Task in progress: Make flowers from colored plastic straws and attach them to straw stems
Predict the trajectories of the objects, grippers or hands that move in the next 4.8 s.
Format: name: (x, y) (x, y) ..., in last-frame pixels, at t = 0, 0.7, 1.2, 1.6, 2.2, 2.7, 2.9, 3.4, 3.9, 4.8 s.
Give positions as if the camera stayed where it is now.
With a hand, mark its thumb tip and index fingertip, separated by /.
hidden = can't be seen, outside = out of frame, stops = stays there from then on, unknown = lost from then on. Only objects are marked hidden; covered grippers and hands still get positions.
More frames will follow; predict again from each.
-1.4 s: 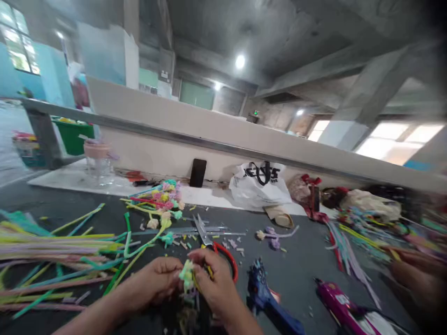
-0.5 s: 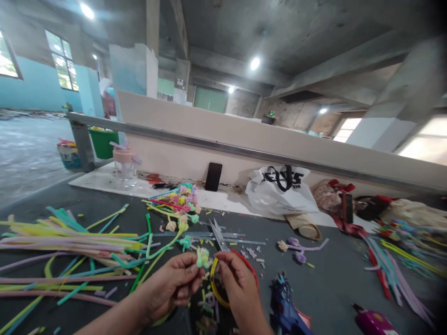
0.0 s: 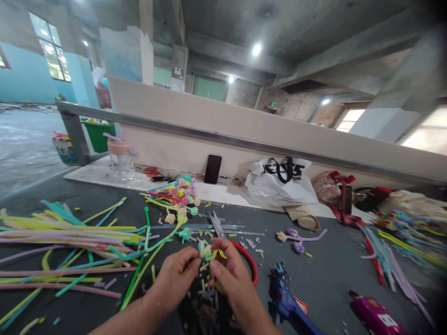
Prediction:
green and yellow straw flower with stem: (205, 252) (210, 268) (208, 268) (207, 266) (204, 263) (203, 262) (204, 264) stops
left hand: (199, 262)/(196, 274) (206, 259)/(212, 285) (206, 270)/(204, 287) (209, 268)/(203, 290) (206, 267)/(198, 288) (204, 265)/(202, 283) (205, 266)/(199, 286) (204, 266)/(197, 287) (200, 270)/(194, 287) (205, 270)/(193, 287)
right hand: (211, 261)/(213, 246) (212, 264)/(211, 263) (216, 266)/(212, 258) (221, 266)/(216, 264) (215, 272)/(211, 273) (215, 276)/(208, 276) (215, 274)/(211, 274) (216, 273)/(213, 273) (215, 273)/(212, 272) (221, 269)/(215, 269)

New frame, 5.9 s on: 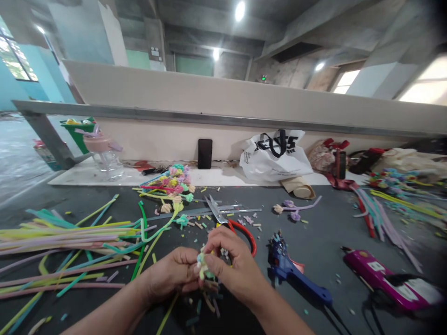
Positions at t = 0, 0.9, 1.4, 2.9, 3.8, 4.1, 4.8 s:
green and yellow straw flower with stem: (204, 267) (204, 282) (204, 287) (202, 289) (204, 287) (203, 291) (198, 236)
left hand: (206, 266)/(198, 287) (204, 286)/(198, 305) (202, 294)/(195, 307) (203, 288)/(193, 305) (208, 287)/(192, 303) (205, 292)/(192, 307) (199, 240)/(198, 255)
right hand: (205, 256)/(206, 257) (206, 259)/(199, 265) (204, 274)/(200, 275) (205, 277)/(201, 277) (207, 275)/(198, 280) (209, 276)/(201, 279) (226, 231)/(221, 219)

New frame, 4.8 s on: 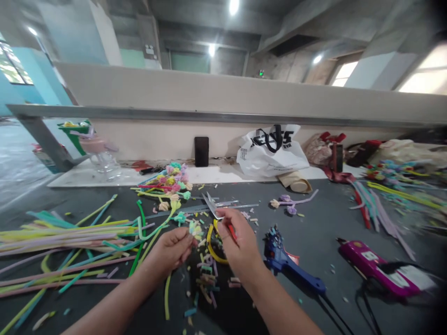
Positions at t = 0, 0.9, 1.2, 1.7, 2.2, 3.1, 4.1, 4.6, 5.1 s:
green and yellow straw flower with stem: (195, 231) (202, 246) (198, 251) (193, 244) (194, 245) (187, 241) (170, 224) (180, 235) (162, 232)
left hand: (195, 234)/(195, 249) (198, 239)/(198, 258) (202, 255)/(200, 269) (187, 251)/(184, 270) (196, 250)/(194, 264) (188, 245)/(189, 262) (173, 231)/(173, 239) (182, 243)/(181, 253) (170, 241)/(172, 245)
right hand: (220, 225)/(216, 214) (203, 246)/(199, 239) (202, 254)/(192, 251) (201, 244)/(194, 226) (195, 250)/(190, 242) (206, 237)/(204, 221) (215, 226)/(210, 218) (179, 261)/(178, 256) (254, 260)/(235, 233)

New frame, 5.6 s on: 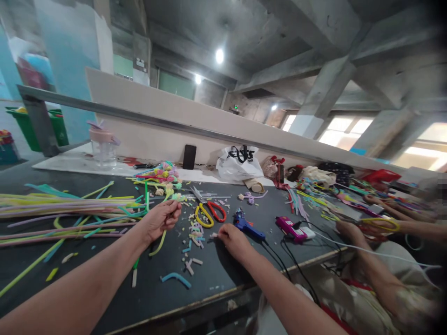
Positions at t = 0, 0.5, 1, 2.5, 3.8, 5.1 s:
green and yellow straw flower with stem: (176, 198) (178, 197) (181, 194) (183, 197) (181, 191) (183, 193)
left hand: (182, 203)/(180, 208) (180, 203)/(179, 208) (182, 199)/(181, 206) (185, 200)/(182, 207) (182, 193)/(182, 199) (184, 196)/(183, 204)
right hand: (220, 233)/(219, 238) (213, 225)/(207, 220) (214, 213)/(209, 211) (214, 196)/(209, 195) (188, 177)/(189, 175) (189, 219)/(186, 221)

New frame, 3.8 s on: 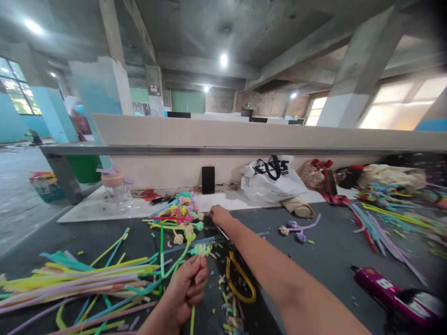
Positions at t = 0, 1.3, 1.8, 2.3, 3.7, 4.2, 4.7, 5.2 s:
green and yellow straw flower with stem: (200, 251) (203, 255) (205, 256) (202, 254) (210, 258) stops
blue hot glue gun: (307, 299) (307, 299) (301, 297) (293, 287) (241, 301) (239, 300) (240, 297) (238, 301)
left hand: (202, 256)/(203, 266) (205, 261)/(205, 275) (206, 265)/(205, 278) (204, 263)/(204, 273) (208, 264)/(208, 275) (208, 265)/(208, 276) (211, 262)/(210, 279) (212, 263)/(210, 278)
right hand: (208, 213)/(209, 209) (216, 299)/(212, 300) (331, 326)/(303, 278) (285, 297)/(281, 273) (240, 312)/(242, 315) (236, 312)/(240, 312) stops

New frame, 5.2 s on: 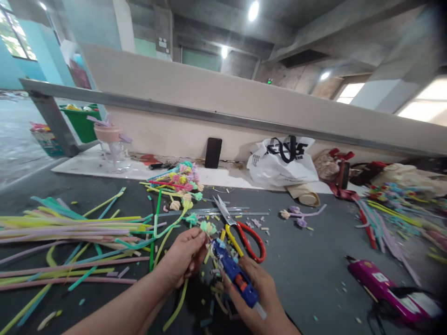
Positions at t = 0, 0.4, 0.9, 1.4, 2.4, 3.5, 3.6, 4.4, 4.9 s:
green and yellow straw flower with stem: (207, 228) (207, 227) (206, 229) (198, 224) (207, 229) (213, 238) stops
blue hot glue gun: (233, 271) (238, 269) (236, 270) (288, 257) (295, 287) stops
left hand: (208, 232)/(205, 245) (207, 232)/(204, 245) (205, 234)/(203, 247) (200, 233)/(198, 244) (203, 236)/(201, 246) (212, 243)/(209, 256) stops
right hand: (230, 279)/(232, 280) (233, 277)/(234, 277) (232, 279)/(235, 282) (288, 270)/(287, 257) (233, 268)/(227, 272) (224, 240)/(221, 249) (226, 239)/(223, 248) (228, 241)/(222, 248) (229, 243)/(223, 242)

